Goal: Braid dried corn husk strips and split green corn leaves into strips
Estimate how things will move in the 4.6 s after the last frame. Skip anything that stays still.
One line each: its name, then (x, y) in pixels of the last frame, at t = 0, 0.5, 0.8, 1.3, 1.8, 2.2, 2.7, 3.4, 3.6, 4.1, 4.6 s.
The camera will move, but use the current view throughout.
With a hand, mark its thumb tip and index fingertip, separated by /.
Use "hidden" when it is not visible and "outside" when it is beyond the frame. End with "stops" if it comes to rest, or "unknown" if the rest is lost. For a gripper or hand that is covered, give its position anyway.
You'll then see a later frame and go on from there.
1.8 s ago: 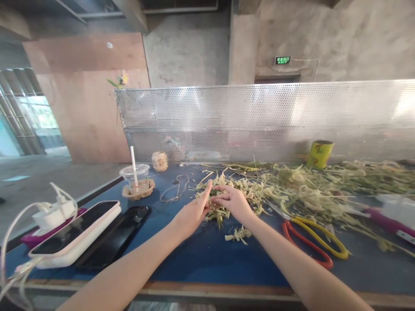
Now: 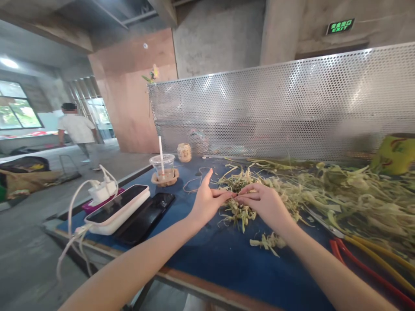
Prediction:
braided husk strand with green tail: (240, 212) (239, 212) (238, 215) (236, 217) (237, 213) (236, 217) (237, 213) (246, 251) (238, 244) (234, 216) (241, 211)
left hand: (232, 192)/(209, 169) (235, 199)/(212, 166) (233, 208)/(221, 170) (226, 206)/(226, 174) (231, 199)/(221, 172) (233, 204)/(227, 175) (231, 198)/(216, 163) (242, 225)/(220, 162) (237, 212)/(214, 159) (236, 207)/(217, 164) (231, 216)/(258, 217)
right hand: (237, 198)/(240, 197) (240, 200)/(239, 196) (239, 203)/(236, 198) (239, 207)/(243, 202) (238, 200)/(234, 200) (236, 205)/(235, 206) (236, 201)/(236, 203) (238, 228)/(238, 228) (237, 217)/(236, 220) (235, 205)/(237, 212) (238, 203)/(239, 208)

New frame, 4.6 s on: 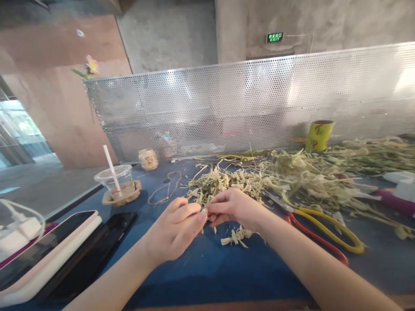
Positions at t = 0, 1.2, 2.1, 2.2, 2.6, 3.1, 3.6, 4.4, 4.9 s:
braided husk strand with green tail: (206, 217) (205, 218) (201, 220) (201, 220) (198, 229) (207, 229) (204, 227) (198, 215) (196, 222)
left hand: (197, 225)/(219, 221) (199, 208)/(180, 172) (195, 207)/(166, 170) (195, 207)/(166, 170) (193, 214)/(174, 182) unknown
right hand: (203, 209)/(205, 213) (211, 204)/(208, 208) (210, 204)/(200, 203) (210, 204)/(201, 203) (209, 213)/(194, 196) (207, 211)/(198, 190) (207, 212)/(198, 192) (210, 207)/(201, 192) (207, 212)/(198, 197)

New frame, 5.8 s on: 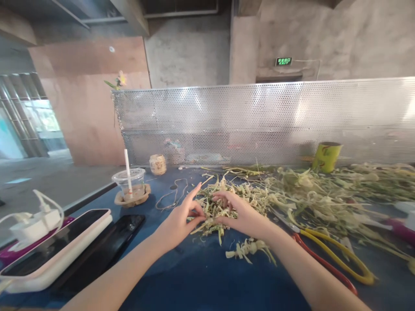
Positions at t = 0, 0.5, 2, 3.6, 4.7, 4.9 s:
red and yellow handled scissors: (316, 247) (316, 247) (316, 247) hidden (329, 302) (327, 304)
braided husk strand with green tail: (207, 225) (211, 225) (210, 225) (186, 218) stops
left hand: (204, 216)/(201, 184) (203, 211)/(196, 181) (209, 215)/(197, 181) (238, 220)/(229, 183) (247, 229)/(259, 204) (250, 231)/(262, 206)
right hand: (216, 223)/(212, 200) (213, 228)/(213, 221) (213, 223)/(215, 219) unknown

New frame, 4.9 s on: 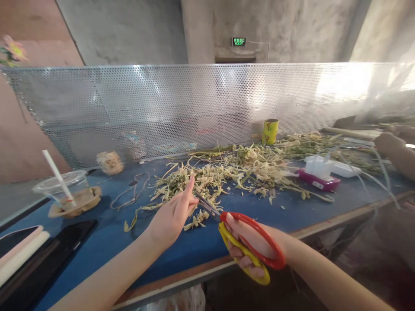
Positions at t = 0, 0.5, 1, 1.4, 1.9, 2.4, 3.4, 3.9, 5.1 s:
red and yellow handled scissors: (240, 237) (266, 228) (303, 228) (247, 199) (234, 199) (249, 200) (285, 202) (285, 204) (287, 205)
short knotted corn husk piece: hidden hidden hidden hidden hidden hidden (239, 177) (241, 179) (244, 191)
left hand: (196, 205)/(199, 182) (223, 171)/(222, 151) (235, 161)/(231, 140) (198, 208)/(209, 182) (182, 186)/(165, 163) (206, 181)/(178, 149) (238, 174)/(212, 140) (241, 176)/(221, 143) (242, 190)/(226, 160)
right hand: (221, 212)/(233, 245) (248, 210)/(259, 238) (280, 221)/(297, 226) (246, 195)/(251, 191) (227, 198)/(238, 194) unknown

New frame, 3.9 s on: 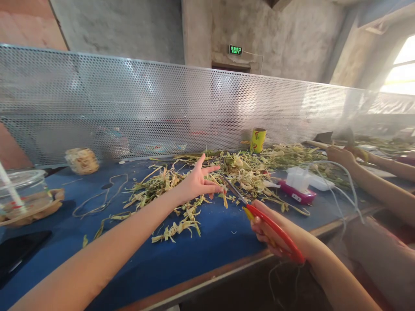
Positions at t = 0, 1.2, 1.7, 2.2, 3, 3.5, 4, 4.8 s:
red and yellow handled scissors: (263, 222) (263, 226) (269, 225) (277, 231) (262, 220) (259, 215) (256, 211) (258, 205)
short knotted corn husk piece: (222, 192) (225, 203) (230, 199) (219, 193) (227, 205) (231, 202) (222, 198) (226, 187)
left hand: (222, 189)/(205, 151) (222, 204)/(211, 169) (228, 199)/(216, 170) (215, 192)/(210, 164) (225, 198)/(237, 167) (229, 197)/(242, 166) (218, 194)/(234, 165) (226, 187)/(231, 153)
right hand: (250, 216)/(258, 224) (251, 229)/(254, 226) (251, 219)/(262, 219) (267, 238)/(271, 230) (255, 228)/(259, 214) unknown

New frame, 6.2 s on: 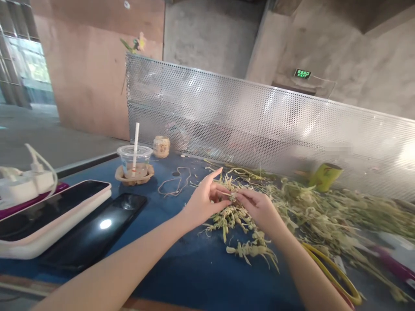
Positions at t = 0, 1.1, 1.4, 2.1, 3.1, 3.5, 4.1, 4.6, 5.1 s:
short knotted corn husk piece: (232, 198) (236, 202) (237, 207) (233, 203) (231, 206) (232, 207) (231, 209) (232, 203) (232, 200)
left hand: (233, 202)/(223, 169) (237, 208)/(215, 175) (239, 214)/(217, 178) (235, 209)/(213, 182) (236, 214)/(213, 187) (236, 214)/(217, 189) (236, 217)/(215, 188) (236, 211)/(217, 184) (231, 205)/(221, 186)
right hand: (235, 195)/(229, 199) (236, 203)/(232, 199) (237, 208)/(238, 207) (235, 204)/(232, 200) (233, 207)/(235, 209) (236, 204)/(235, 209) (234, 209)/(235, 213) (235, 204)/(232, 205) (238, 202)/(234, 197)

